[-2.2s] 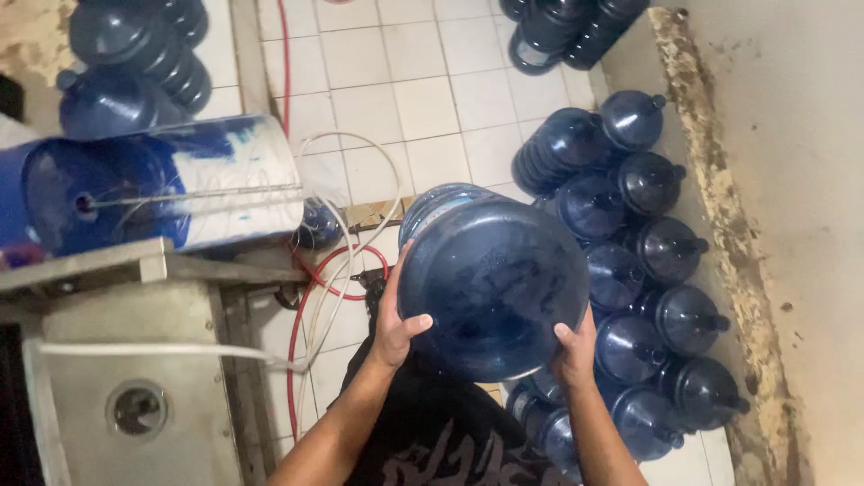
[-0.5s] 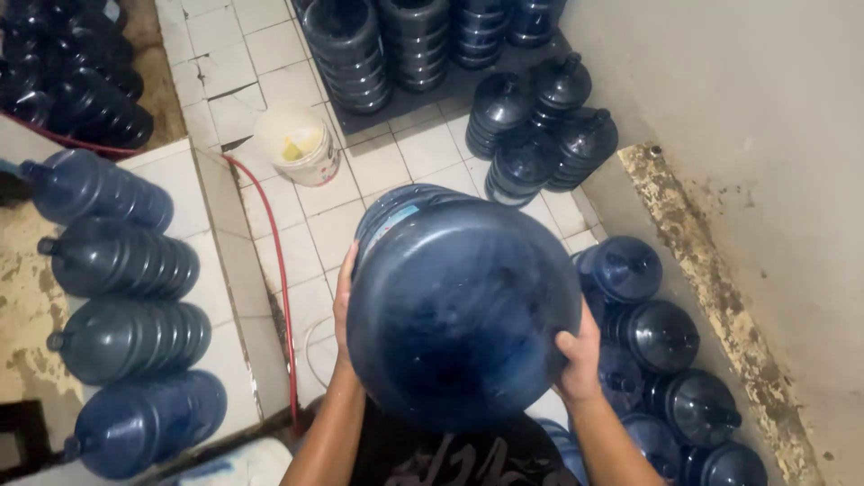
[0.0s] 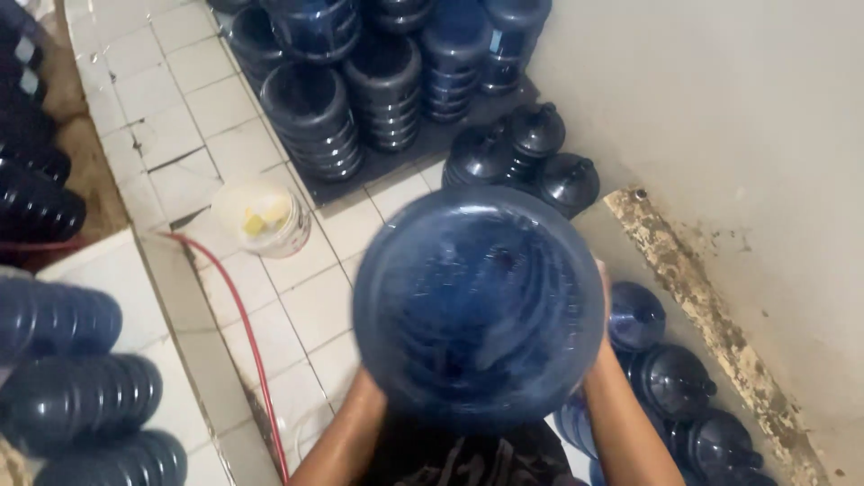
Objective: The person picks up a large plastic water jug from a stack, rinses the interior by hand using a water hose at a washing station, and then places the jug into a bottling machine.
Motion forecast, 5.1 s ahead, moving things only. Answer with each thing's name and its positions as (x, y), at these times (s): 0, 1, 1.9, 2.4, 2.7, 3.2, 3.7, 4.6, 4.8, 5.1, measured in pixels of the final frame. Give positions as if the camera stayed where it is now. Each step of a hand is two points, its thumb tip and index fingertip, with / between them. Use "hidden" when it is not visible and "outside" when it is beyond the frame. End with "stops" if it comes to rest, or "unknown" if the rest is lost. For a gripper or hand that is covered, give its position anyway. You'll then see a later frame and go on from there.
blue plastic water jug: (478, 308) (451, 107) (446, 133) (463, 136) (444, 157) (433, 168) (435, 171) (435, 171) hidden hidden
left hand: (398, 286)/(412, 263) (397, 38)/(424, 51) (376, 55)/(404, 82) (423, 135)/(436, 156) (400, 160)/(413, 187) (408, 184)/(403, 199) (427, 150)/(424, 152) (496, 204)/(513, 212) (508, 297)/(526, 309) (563, 372)/(576, 383)
right hand: (591, 282)/(557, 240) (485, 98)/(480, 102) (507, 193)/(514, 197) (468, 131)/(472, 126) (445, 146)/(450, 142) (422, 154)/(428, 153) (448, 141)/(460, 142) (427, 329)/(437, 341) (415, 398)/(423, 410) (464, 482)/outside

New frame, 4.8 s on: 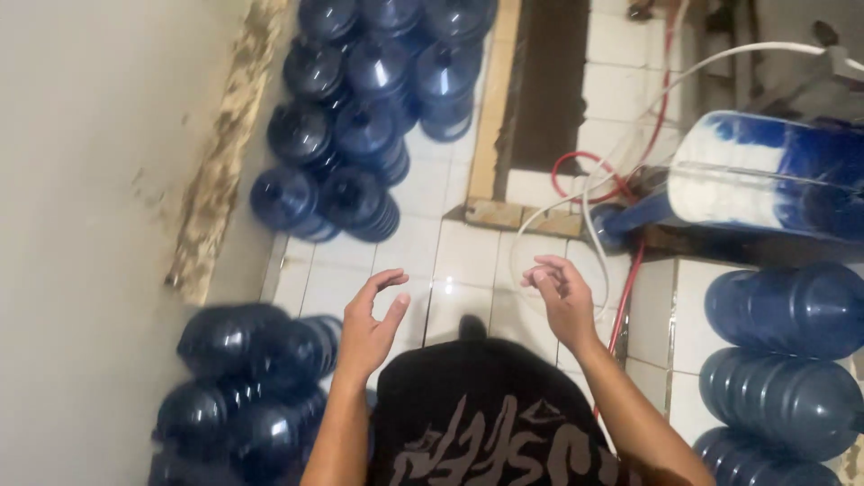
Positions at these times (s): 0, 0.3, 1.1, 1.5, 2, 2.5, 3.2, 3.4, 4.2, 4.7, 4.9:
left hand: (406, 294)/(399, 271) (415, 201)/(410, 184) outside outside outside outside outside outside outside outside outside
right hand: (538, 276)/(537, 261) (547, 189)/(546, 181) (673, 32)/(681, 30) outside outside outside outside outside outside outside outside

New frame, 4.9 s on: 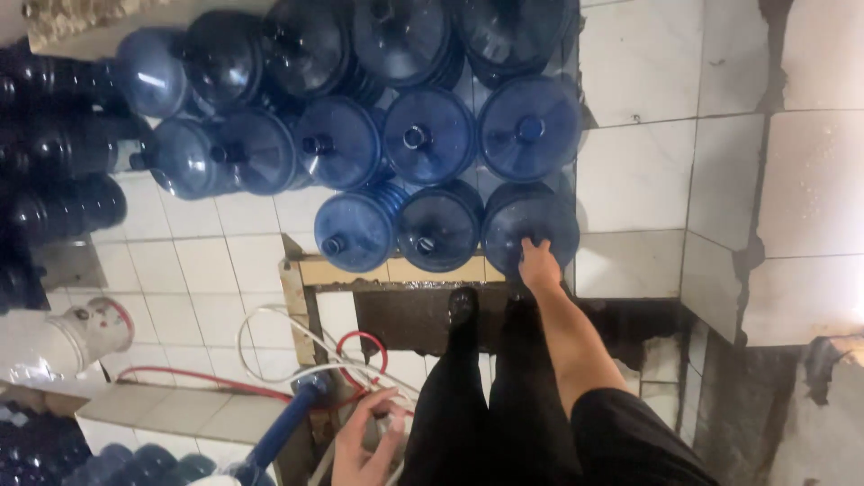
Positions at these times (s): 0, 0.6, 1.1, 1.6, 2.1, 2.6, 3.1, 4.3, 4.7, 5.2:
blue plastic water jug: (529, 231) (532, 391) outside outside outside outside outside outside outside outside
left hand: (400, 416)/(395, 389) (382, 389)/(393, 366) outside outside outside outside outside outside outside outside
right hand: (518, 264)/(525, 237) outside outside outside outside outside outside outside outside outside

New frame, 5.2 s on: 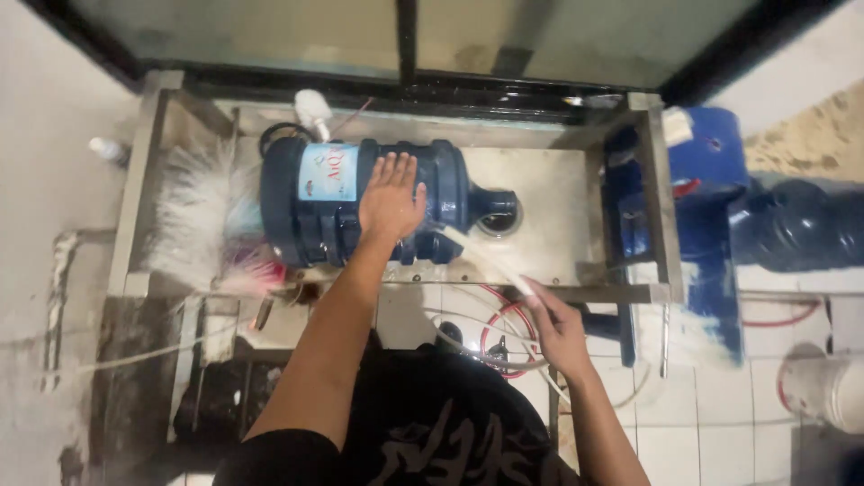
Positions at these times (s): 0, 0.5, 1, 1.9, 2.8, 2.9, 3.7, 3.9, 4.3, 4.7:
white water hose: (502, 267) (480, 243) (393, 236) (400, 235) (374, 235) (400, 226) (494, 234) (503, 239) (519, 258) (517, 266)
left hand: (422, 185)/(410, 154) (403, 188)/(398, 171) (337, 183)/(319, 163) (291, 178)/(250, 151) (307, 174)/(263, 168) (301, 186)/(257, 176) (298, 174)/(276, 148) (298, 164)/(281, 139) (302, 180)/(249, 165) (303, 191)/(268, 190)
right hand: (535, 298)/(531, 279) (515, 273)/(509, 252) (433, 262)/(426, 240) (432, 266)/(428, 244) (415, 263)/(412, 240) (426, 266)/(424, 241) (505, 274)/(507, 252) (518, 276)/(521, 257) (543, 295)/(542, 277) (537, 305)/(536, 286)

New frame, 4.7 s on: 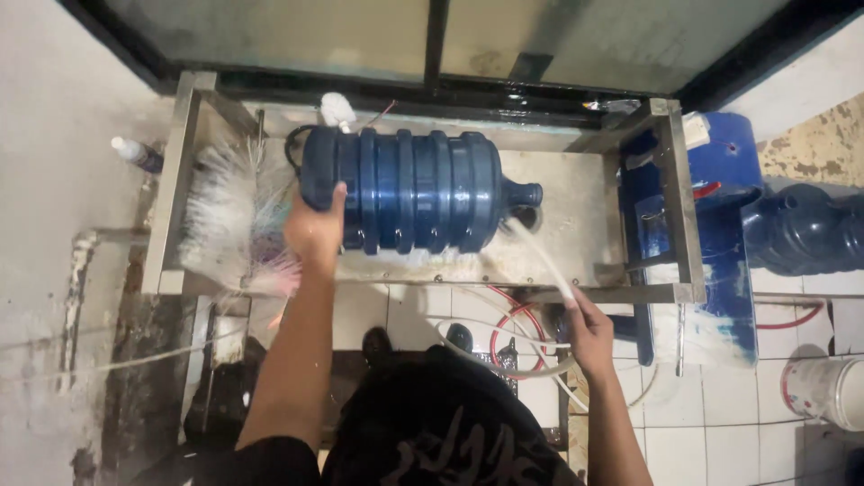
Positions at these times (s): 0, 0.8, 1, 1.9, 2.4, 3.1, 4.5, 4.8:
blue plastic water jug: (408, 190) (406, 197) (408, 188) (414, 175) (421, 151) (413, 157) stops
white water hose: (551, 265) (480, 251) (458, 250) (436, 243) (487, 232) (533, 249) (550, 247) (498, 238)
left hand: (343, 188)/(307, 187) (342, 219)/(307, 212) (345, 200)/(304, 204) (342, 145)/(315, 159) (359, 189)/(316, 169) (354, 173)/(313, 159) (360, 196)/(321, 192) (351, 177)/(317, 176)
right hand: (570, 303)/(568, 284) (509, 283)/(505, 262) (488, 286)/(482, 263) (468, 273)/(462, 253) (509, 268)/(508, 247) (555, 283)/(549, 268) (554, 286)/(549, 271) (514, 280)/(510, 259)

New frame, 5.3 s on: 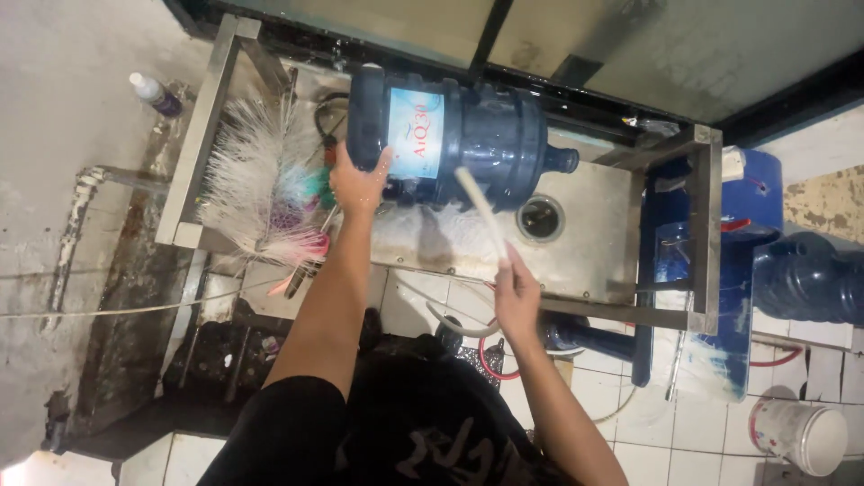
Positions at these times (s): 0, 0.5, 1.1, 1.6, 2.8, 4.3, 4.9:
blue plastic water jug: (452, 143) (459, 173) (447, 170) (463, 161) (630, 133) (516, 125) (512, 127)
white water hose: (490, 223) (473, 244) (575, 268) (616, 287) (674, 266) (711, 187) (755, 156)
left hand: (390, 151)/(354, 139) (397, 129)/(362, 132) (381, 162)/(342, 157) (538, 205)/(538, 156) (678, 133)/(661, 121) (574, 71)/(597, 100) (606, 128)/(598, 106)
right hand: (498, 264)/(499, 242) (501, 279)/(500, 258) (576, 319)/(576, 299) (620, 323)/(614, 308) (701, 315)/(693, 291) (768, 232)/(746, 207) (831, 195)/(818, 164)

